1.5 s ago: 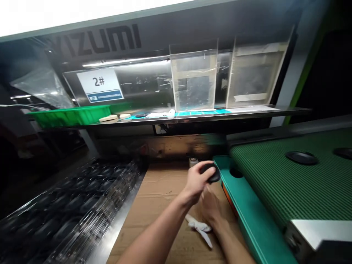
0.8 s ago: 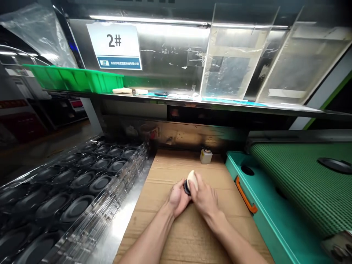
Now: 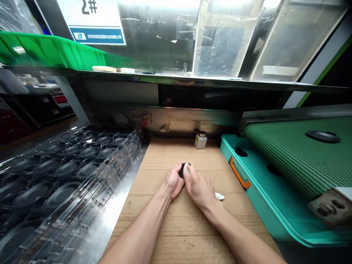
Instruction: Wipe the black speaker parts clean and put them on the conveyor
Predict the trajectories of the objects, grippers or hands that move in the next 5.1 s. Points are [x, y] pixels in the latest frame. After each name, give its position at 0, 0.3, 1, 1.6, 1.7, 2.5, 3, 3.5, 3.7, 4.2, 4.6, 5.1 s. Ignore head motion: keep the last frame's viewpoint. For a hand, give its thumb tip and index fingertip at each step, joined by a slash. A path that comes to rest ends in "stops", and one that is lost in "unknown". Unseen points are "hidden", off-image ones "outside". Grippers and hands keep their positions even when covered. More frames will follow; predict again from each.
black oval speaker part: [184, 170] [186, 169] [187, 168] [184, 165] [183, 163] [186, 169] [178, 165] [179, 166] [179, 167] [186, 172] [184, 170] [189, 168]
cream half-round sponge: [187, 172] [191, 162] [192, 156] [201, 157] [195, 160] [191, 162] [204, 160] [201, 167] [201, 161] [193, 169] [200, 164] [207, 164]
left hand: [182, 161]/[188, 161] [183, 161]/[190, 161] [184, 161]/[190, 161] [179, 159]/[185, 154] [178, 156]/[185, 154] [181, 161]/[191, 159] [174, 159]/[183, 158] [172, 162]/[185, 161] [171, 160]/[184, 162] [180, 160]/[190, 165] [179, 159]/[189, 164] [199, 174]/[184, 152]
right hand: [189, 169]/[191, 162] [188, 167]/[191, 160] [191, 162]/[197, 154] [202, 159]/[203, 151] [199, 161]/[198, 153] [191, 166]/[191, 159] [206, 158]/[206, 155] [203, 163]/[204, 162] [202, 160]/[201, 158] [196, 168]/[191, 167] [203, 161]/[200, 159] [210, 161]/[210, 159]

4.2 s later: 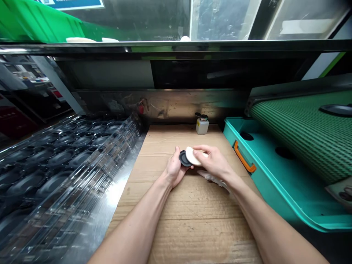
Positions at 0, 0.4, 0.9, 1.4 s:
cream half-round sponge: [192, 155] [200, 149] [208, 149] [208, 149]
left hand: [177, 146]/[189, 151] [177, 146]/[188, 150] [198, 160]/[181, 137] [196, 158]/[180, 139]
right hand: [195, 154]/[190, 153] [203, 146]/[200, 144] [211, 146]/[211, 145] [210, 146]/[211, 145]

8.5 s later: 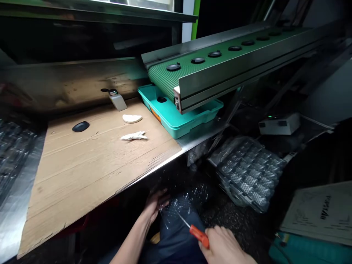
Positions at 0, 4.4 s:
right hand: [203, 239]/[206, 244] outside

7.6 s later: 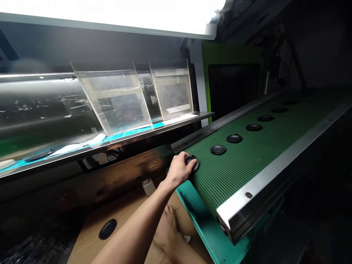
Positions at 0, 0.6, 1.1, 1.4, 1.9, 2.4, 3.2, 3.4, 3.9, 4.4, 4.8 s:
black oval speaker part: [192, 164] [120, 258] [131, 245] [132, 247] [131, 249] [131, 250] [131, 252] [133, 253] [132, 251] [131, 253] [132, 249]
cream half-round sponge: [142, 230] [122, 253] [137, 232] [130, 254] [149, 218] [138, 255] [136, 248] outside [138, 239] [142, 233] [139, 240]
left hand: [196, 160]/[192, 160] [109, 252]/[123, 237] [116, 249]/[124, 238] [116, 250]/[123, 240] [114, 250]/[123, 240] [115, 252]/[126, 241] [119, 251]/[126, 245] [120, 252]/[126, 248] [119, 251]/[125, 246] [119, 252]/[124, 248] [118, 251]/[127, 243]

